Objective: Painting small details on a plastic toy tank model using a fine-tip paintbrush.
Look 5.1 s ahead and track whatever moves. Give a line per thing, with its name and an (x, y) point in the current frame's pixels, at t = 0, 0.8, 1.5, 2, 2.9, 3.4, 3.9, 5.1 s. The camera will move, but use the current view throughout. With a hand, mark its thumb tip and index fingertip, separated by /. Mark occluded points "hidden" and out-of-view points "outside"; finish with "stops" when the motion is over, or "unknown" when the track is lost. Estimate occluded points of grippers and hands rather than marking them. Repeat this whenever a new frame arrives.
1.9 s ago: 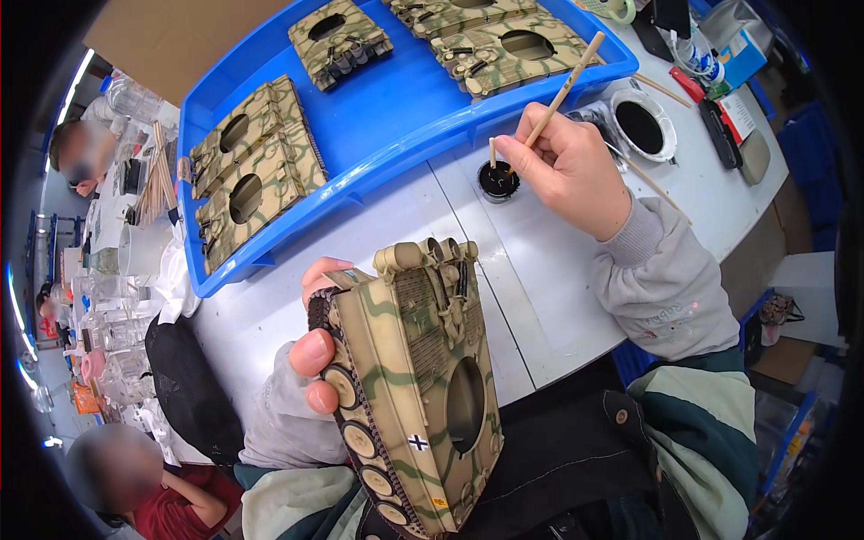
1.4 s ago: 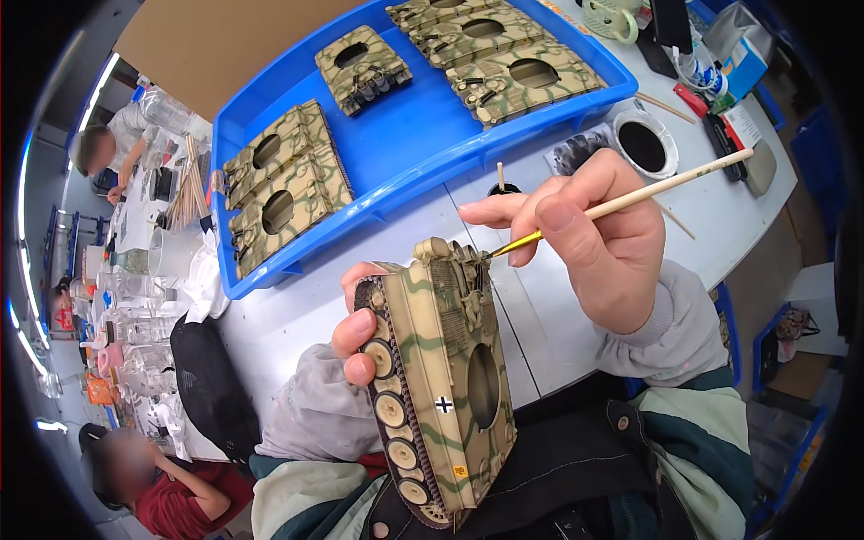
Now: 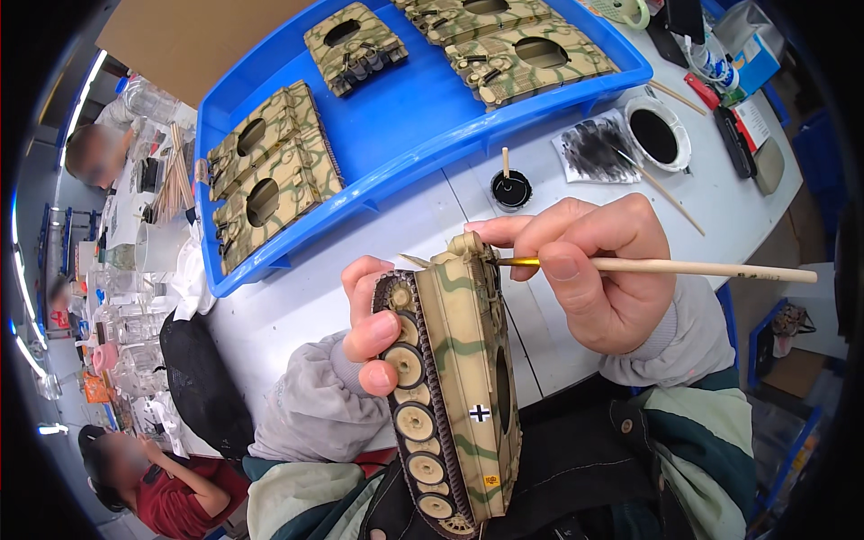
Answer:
wooden fine-tip paintbrush with gold ferrule: (655, 266) (654, 265) (654, 260) (651, 288) (657, 280) (657, 295) (648, 310) (647, 312)
left hand: (445, 362)/(398, 385) (445, 360)/(393, 380) (449, 354)/(389, 363) (449, 369)/(390, 387) (445, 381)/(398, 382) (367, 362)/(411, 260) (371, 381)/(377, 299) (383, 395)/(381, 337)
right hand: (539, 264)/(554, 245) (538, 257)/(552, 247) (563, 256)/(556, 240) (527, 280)/(536, 256) (534, 272)/(539, 263) (538, 274)/(535, 288) (550, 293)/(531, 285) (543, 292)/(533, 284)

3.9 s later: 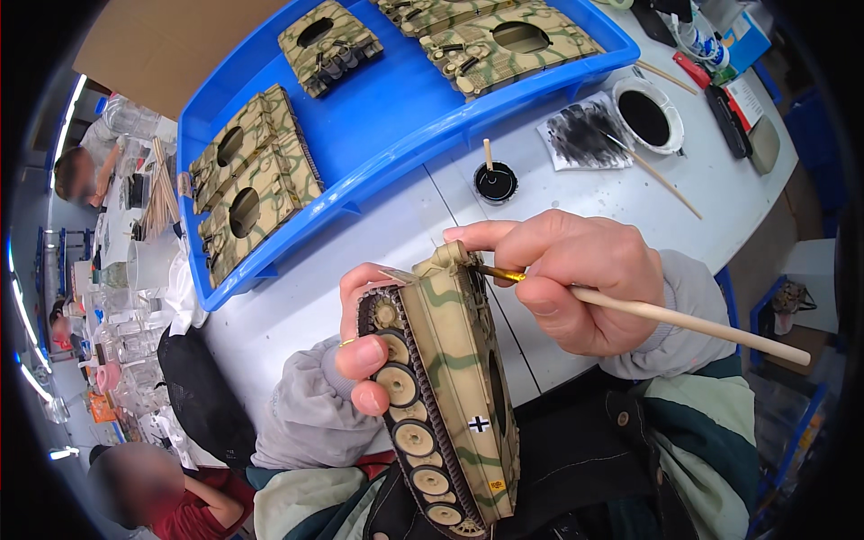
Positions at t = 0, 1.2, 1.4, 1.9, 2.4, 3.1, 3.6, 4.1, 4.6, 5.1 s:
camouflage toy tank hull: (445, 386) (446, 386) (445, 388) (430, 404) (430, 400) (442, 393) (447, 384) stops
wooden fine-tip paintbrush with gold ferrule: (644, 310) (643, 314) (646, 317) (643, 306) (637, 313) (657, 264) (653, 281) (656, 299) stops
left hand: (360, 391)/(360, 308) (373, 404)/(365, 348) (366, 404)/(357, 351) (303, 392)/(370, 276) (329, 383)/(353, 303) (348, 366)/(373, 283) (352, 380)/(402, 271) (346, 380)/(393, 266) stops
right hand: (536, 298)/(518, 287) (528, 297)/(519, 286) (532, 288)/(518, 283) (538, 314)/(528, 299) (507, 311)/(523, 292) (559, 272)/(550, 241) (515, 279)/(520, 261) (498, 285)/(514, 263) (498, 284)/(516, 264) (496, 286)/(512, 271)

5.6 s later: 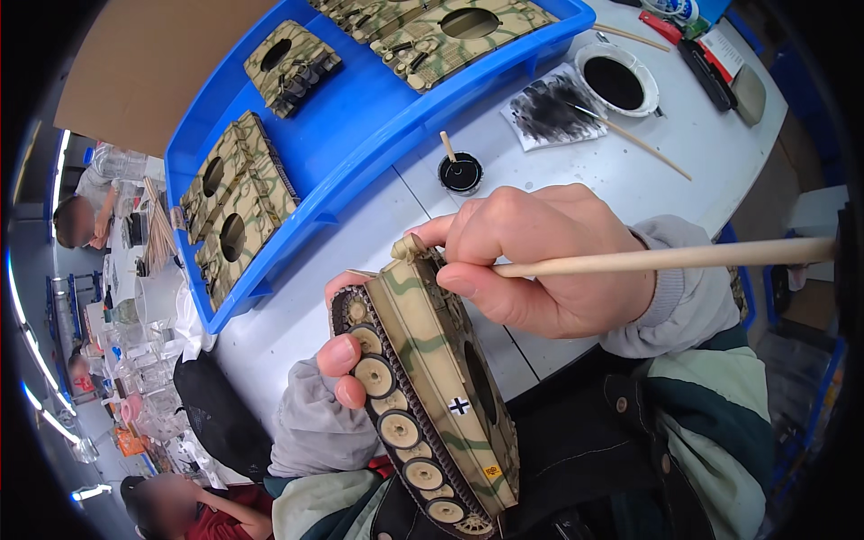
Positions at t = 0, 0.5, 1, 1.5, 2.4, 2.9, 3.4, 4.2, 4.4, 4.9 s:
wooden fine-tip paintbrush with gold ferrule: (637, 261) (628, 244) (621, 236) (623, 239) (626, 246) (624, 249) (628, 232) stops
left hand: (332, 376)/(372, 275) (322, 362)/(370, 279) (318, 358)/(384, 274) (315, 360)/(380, 272) (334, 365)/(360, 302) (325, 365)/(361, 334) (320, 366)/(352, 289) (354, 376)/(381, 272) stops
right hand: (452, 277)/(468, 267) (456, 277)/(475, 267) (456, 287)/(477, 265) (455, 285)/(476, 262) (452, 285)/(476, 268) (456, 292)/(481, 271) (457, 292)/(482, 271) (463, 300)/(482, 269) stops

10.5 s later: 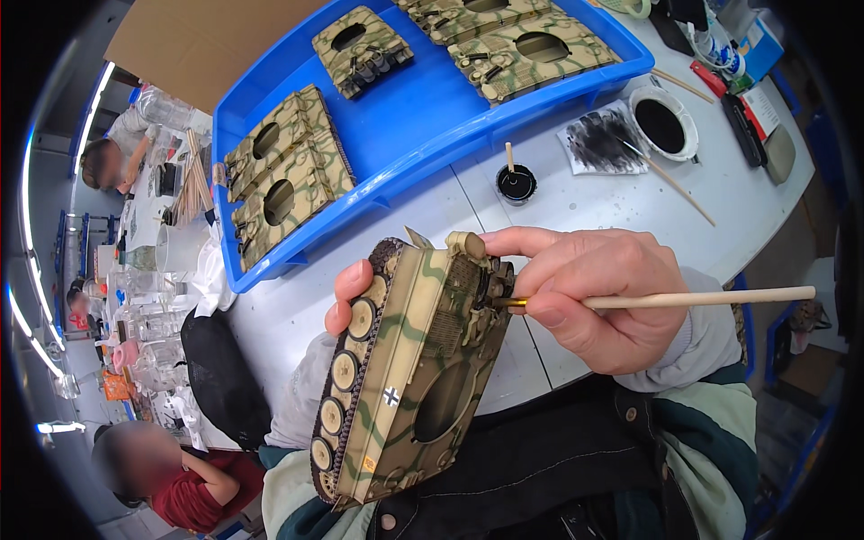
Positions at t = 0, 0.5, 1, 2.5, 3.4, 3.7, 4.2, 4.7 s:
camouflage toy tank hull: hidden hidden (413, 358) (402, 340) stops
wooden fine-tip paintbrush with gold ferrule: (653, 300) (651, 311) (658, 241) (574, 118) (660, 255) (658, 264) (657, 266) (660, 253)
right hand: (537, 308)/(541, 301) (520, 311)/(539, 307) (563, 238)/(570, 245) (522, 156)/(546, 167) (554, 255)/(565, 254) (543, 262)/(555, 260) (542, 260)/(556, 260) (551, 250)/(560, 252)

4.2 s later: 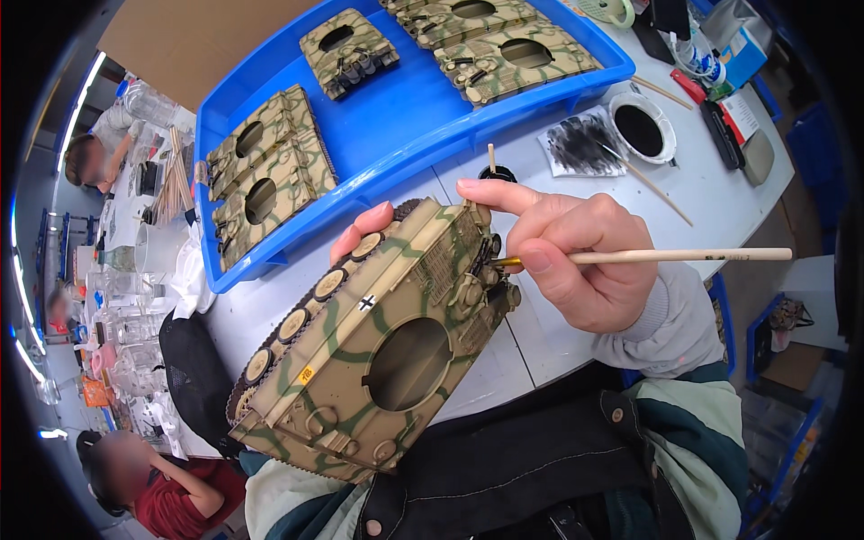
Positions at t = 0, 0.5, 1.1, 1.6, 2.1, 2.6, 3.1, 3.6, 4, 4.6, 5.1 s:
camouflage toy tank hull: (377, 340) (377, 339) (377, 340) (425, 361) stops
wooden fine-tip paintbrush with gold ferrule: (640, 255) (642, 242) (643, 244) (634, 221) (634, 232) (633, 227) (636, 231) (635, 222) stops
left hand: (337, 203)/(401, 187) (340, 203)/(402, 188) (346, 204)/(406, 191) (371, 257)/(436, 251) (376, 249)/(434, 235) (372, 250)/(440, 238) (372, 247)/(433, 235) (375, 246)/(439, 237) (372, 247)/(435, 236) (378, 246)/(438, 238) (374, 247)/(430, 235)
right hand: (527, 252)/(541, 252) (536, 242)/(545, 244) (535, 241)/(543, 245) (543, 232)/(545, 243) (524, 241)/(536, 243) stops

